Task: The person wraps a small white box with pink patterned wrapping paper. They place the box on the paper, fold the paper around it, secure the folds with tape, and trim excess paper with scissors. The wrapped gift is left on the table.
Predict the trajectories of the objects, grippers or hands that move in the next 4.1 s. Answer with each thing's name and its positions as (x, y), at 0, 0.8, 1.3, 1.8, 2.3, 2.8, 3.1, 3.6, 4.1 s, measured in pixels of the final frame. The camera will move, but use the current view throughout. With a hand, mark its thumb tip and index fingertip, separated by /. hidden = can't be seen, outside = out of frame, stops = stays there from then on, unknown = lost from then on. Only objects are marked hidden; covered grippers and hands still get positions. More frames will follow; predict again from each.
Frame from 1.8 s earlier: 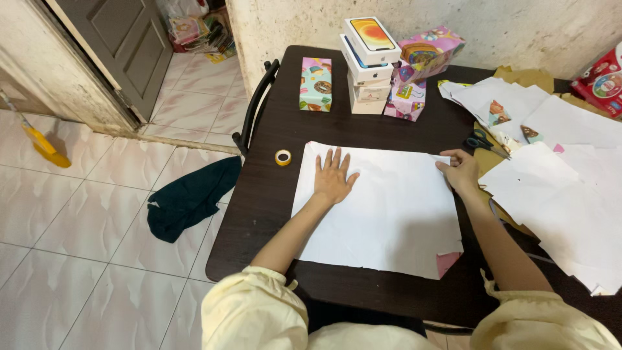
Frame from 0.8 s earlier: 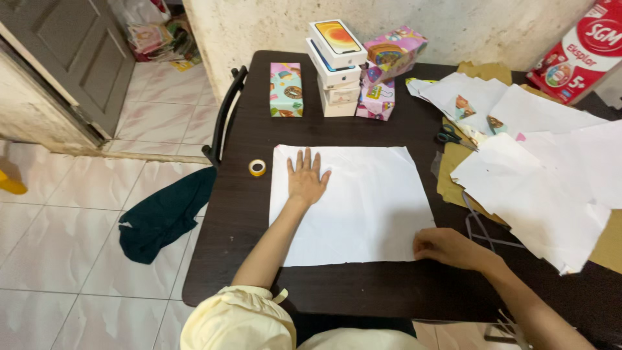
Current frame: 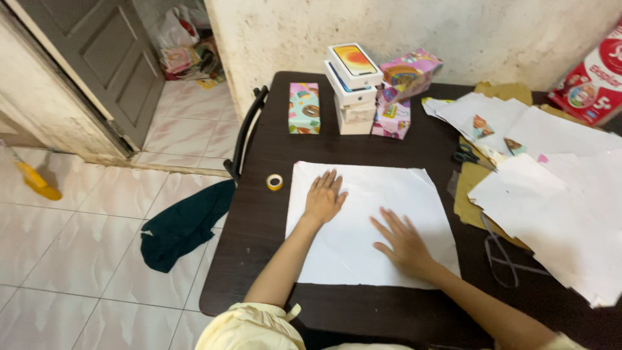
left hand: (345, 193)/(339, 177) (344, 189)/(331, 173) (339, 187)/(317, 165) (333, 182)/(312, 166) (334, 185)/(315, 168) (334, 185)/(315, 168) (334, 185)/(315, 169) (349, 88)/(312, 94) (354, 84)/(336, 81)
right hand: (374, 245)/(371, 218) (402, 232)/(413, 208) (387, 191)/(395, 171) (402, 188)/(413, 170) (346, 118)/(389, 82) (342, 110)/(389, 89) (342, 108)/(388, 90) (348, 123)/(395, 102) (348, 139)/(372, 114)

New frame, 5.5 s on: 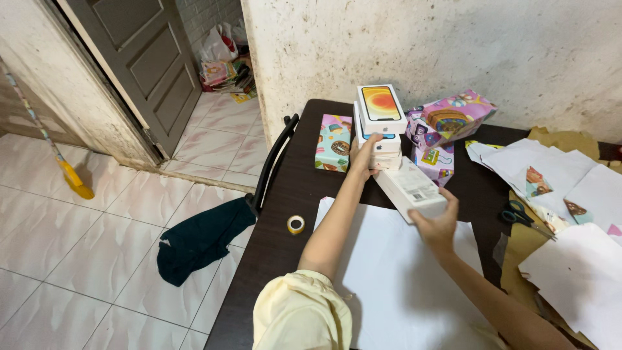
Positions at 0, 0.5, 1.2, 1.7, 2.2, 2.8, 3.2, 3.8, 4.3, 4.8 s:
pink patterned wrapping paper with white back: (398, 272) (398, 272) (386, 270) (382, 265) (408, 295) (399, 298) stops
small white box with barcode label: (409, 190) (447, 226) (402, 264) (377, 260) (380, 258) (397, 263) (397, 261) (401, 269) (390, 267) (394, 264)
stack of white phone boxes: (379, 123) (377, 139) (378, 145) stops
left hand: (380, 137)/(368, 133) (378, 150)/(355, 154) (317, 272)/(300, 242) (317, 274)/(302, 234) (370, 251)/(353, 242) (361, 266)/(371, 254) (373, 268)/(382, 245) (370, 278)/(388, 260) (327, 293)/(321, 270) (362, 280)/(350, 238)
right hand: (412, 212)/(438, 190) (467, 258)/(494, 232) (411, 313)/(433, 283) (418, 315)/(416, 275) (405, 346)/(407, 316) (447, 285)/(447, 277) (441, 276)/(433, 266) (447, 294)/(461, 275) (411, 287)/(425, 257) (417, 287)/(433, 256)

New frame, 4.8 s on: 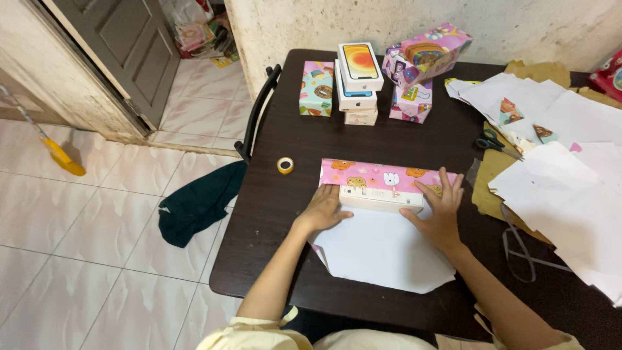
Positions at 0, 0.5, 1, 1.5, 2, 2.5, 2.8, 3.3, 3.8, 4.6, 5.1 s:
small white box with barcode label: (381, 199) (382, 197) (386, 196) (391, 196) stops
left hand: (352, 215)/(339, 179) (350, 205)/(337, 178) (351, 202)/(340, 179) (373, 203)/(379, 177) (371, 203)/(373, 180) (370, 200)/(373, 177) (373, 198)/(376, 176) (363, 202)/(374, 177) stops
right hand: (401, 213)/(415, 185) (403, 212)/(412, 184) (409, 209)/(417, 182) (419, 209)/(430, 184) (411, 235)/(415, 227) (413, 242)/(415, 230) (426, 211)/(440, 207) (430, 214)/(438, 201) (420, 217)/(429, 202) (419, 220)/(421, 207) (420, 222)/(424, 214)

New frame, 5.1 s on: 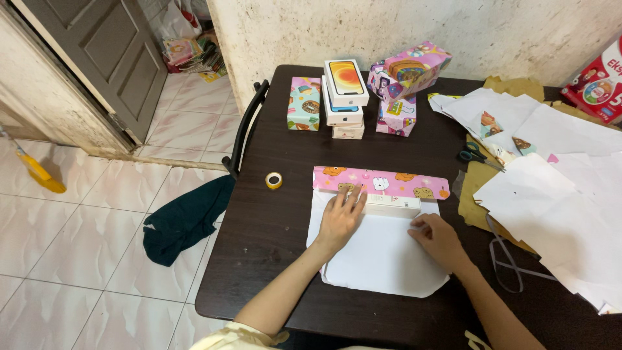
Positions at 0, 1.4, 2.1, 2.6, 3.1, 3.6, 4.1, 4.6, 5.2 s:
small white box with barcode label: (383, 205) (375, 203) (370, 203) (369, 204) (379, 205) (383, 205) (380, 207) stops
yellow tape roll: (274, 180) (274, 180) (275, 178) (278, 173) (380, 189) (385, 187) (387, 190) (388, 195) (387, 221)
left hand: (352, 212)/(363, 192) (358, 213)/(368, 191) (292, 188)/(268, 169) (289, 174)/(279, 162) (385, 200)/(384, 180) (391, 189)/(385, 180) (391, 196)/(387, 186) (385, 184)/(385, 185) (385, 187)/(384, 186)
right hand: (410, 233)/(413, 224) (386, 207)/(386, 193) (385, 207)/(385, 193) (384, 208)/(385, 193) (386, 210)/(387, 200) (385, 209)/(396, 194) (386, 205)/(391, 196) (386, 204)/(388, 201) (385, 214)/(386, 216)

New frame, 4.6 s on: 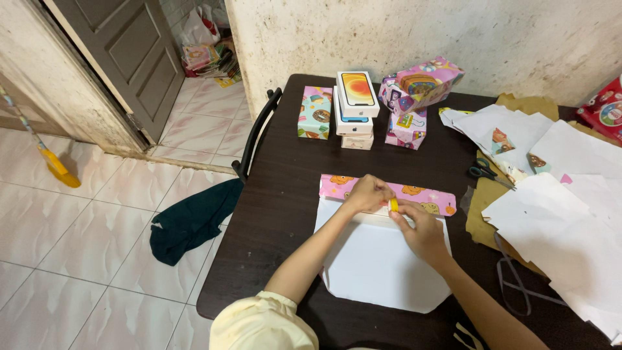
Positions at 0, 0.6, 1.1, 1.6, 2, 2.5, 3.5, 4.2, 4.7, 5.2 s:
yellow tape roll: (394, 206) (392, 232) (391, 233) (393, 234) (393, 235) (393, 236) (389, 223) stops
dark-handled scissors: (486, 172) (486, 172) (486, 172) (486, 172) (486, 172) (486, 172) (486, 172) (480, 164) (472, 178) (473, 180)
left hand: (392, 195)/(391, 195) (391, 198)/(390, 197) (390, 200)/(391, 197) (389, 201)/(392, 196) (391, 203)/(390, 187) (390, 207)/(384, 194) (398, 236)/(393, 217) (395, 238)/(387, 215) (393, 235)/(385, 211) (394, 240)/(386, 214)
right hand: (392, 215)/(394, 212) (391, 225)/(391, 227) (389, 225)/(392, 231) (391, 227)/(393, 231) (391, 227)/(393, 232) (391, 227)/(393, 231) (398, 219)/(391, 213) (469, 162)/(475, 153) (466, 184)/(483, 194) (471, 186)/(495, 186)

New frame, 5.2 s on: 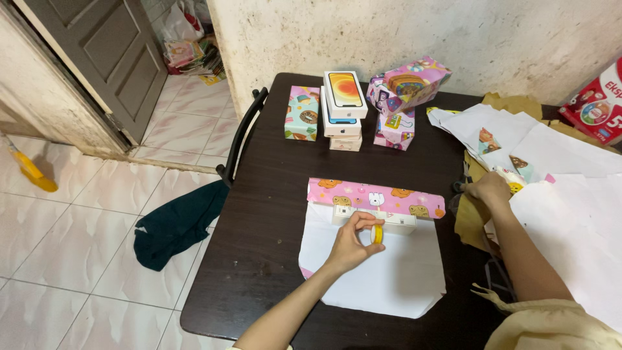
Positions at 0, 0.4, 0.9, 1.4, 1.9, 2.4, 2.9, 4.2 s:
yellow tape roll: (377, 234) (375, 232) (373, 232) (374, 233) (374, 233) (347, 226) hidden hidden
dark-handled scissors: (462, 182) (465, 175) (426, 222) (406, 221) (406, 223) (423, 213) (458, 207) (450, 210)
left hand: (384, 249)/(375, 221) (382, 247)/(376, 219) (380, 247)/(374, 217) (381, 248)/(374, 218) (381, 248)/(375, 219) (342, 240)/(347, 215) (276, 211)/(270, 200) (262, 227)/(264, 180)
right hand: (460, 188)/(483, 188) (464, 184)/(479, 183) (441, 240)/(443, 220) (421, 239)/(424, 221) (421, 237)/(424, 225) (431, 226)/(436, 216) (464, 219)/(473, 217) (456, 218)/(468, 218)

